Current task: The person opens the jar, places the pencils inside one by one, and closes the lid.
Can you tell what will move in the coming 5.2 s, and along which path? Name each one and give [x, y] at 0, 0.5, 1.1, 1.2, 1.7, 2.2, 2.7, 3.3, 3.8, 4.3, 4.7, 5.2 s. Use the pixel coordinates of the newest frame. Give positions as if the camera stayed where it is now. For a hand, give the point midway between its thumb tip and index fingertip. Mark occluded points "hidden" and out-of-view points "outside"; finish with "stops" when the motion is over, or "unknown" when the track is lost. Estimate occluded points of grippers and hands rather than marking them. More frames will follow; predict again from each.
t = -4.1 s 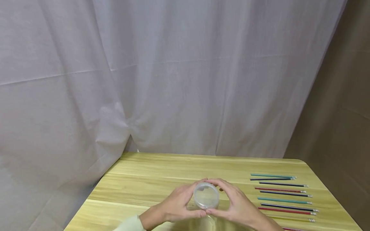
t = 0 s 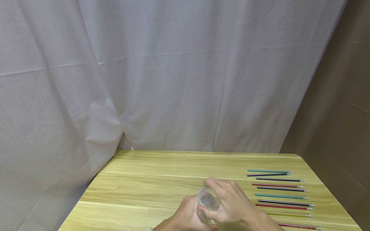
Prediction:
right hand: [207, 198] [206, 201] [210, 192] [209, 194] [210, 199] [212, 197] [215, 197] [213, 200] [209, 196] stops

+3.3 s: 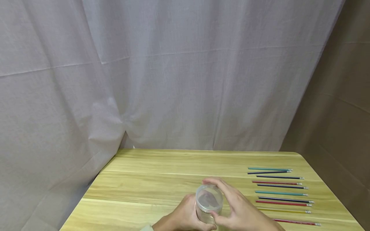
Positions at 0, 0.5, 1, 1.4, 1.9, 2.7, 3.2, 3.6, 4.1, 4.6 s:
clear plastic jar lid: [209, 198] [209, 197] [209, 197] [209, 197] [208, 197] [209, 195] [213, 189] [231, 191] [238, 218] [240, 227]
right hand: [213, 195] [210, 192] [210, 193] [210, 191] [210, 192] [211, 192] [218, 186] [234, 187] [239, 211] [239, 223]

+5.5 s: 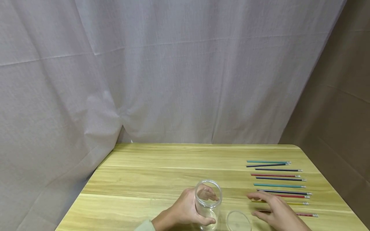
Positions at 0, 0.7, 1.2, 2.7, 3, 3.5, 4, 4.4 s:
red pencil: [298, 214] [298, 214] [287, 212] [281, 208] [277, 208] [277, 206] [275, 202] [273, 201]
right hand: [254, 205] [265, 207] [265, 209] [262, 201] [264, 197] [267, 193] [270, 188] [270, 185]

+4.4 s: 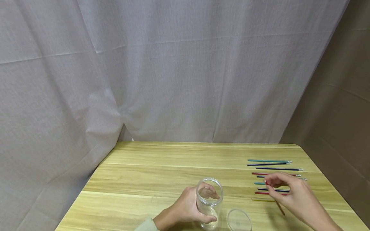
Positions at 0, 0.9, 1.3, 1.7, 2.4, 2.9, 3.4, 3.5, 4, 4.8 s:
red pencil: [276, 200] [272, 193] [271, 190] [270, 187] [269, 179] [266, 175] [261, 168] [260, 167] [252, 163] [229, 171]
right hand: [271, 184] [272, 180] [273, 177] [275, 174] [279, 167] [279, 162] [277, 155] [277, 153] [271, 150] [245, 157]

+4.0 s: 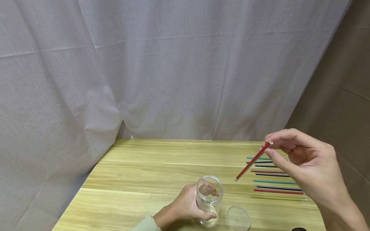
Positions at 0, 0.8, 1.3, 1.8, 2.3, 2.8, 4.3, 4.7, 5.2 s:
red pencil: [253, 161] [230, 170] [222, 177] [215, 184] [213, 191] [213, 192] [208, 202] stops
right hand: [273, 149] [247, 156] [235, 163] [226, 169] [221, 173] [221, 172] [249, 168] [261, 173] [270, 183]

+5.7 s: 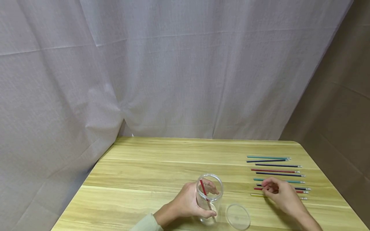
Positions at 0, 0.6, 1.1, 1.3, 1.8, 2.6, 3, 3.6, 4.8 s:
yellow pencil: [279, 196] [279, 196] [278, 196] [278, 196] [278, 199] [266, 192] [262, 188] [256, 182] [247, 174]
right hand: [267, 187] [264, 190] [263, 191] [263, 191] [262, 192] [256, 183] [253, 177] [251, 169] [247, 160]

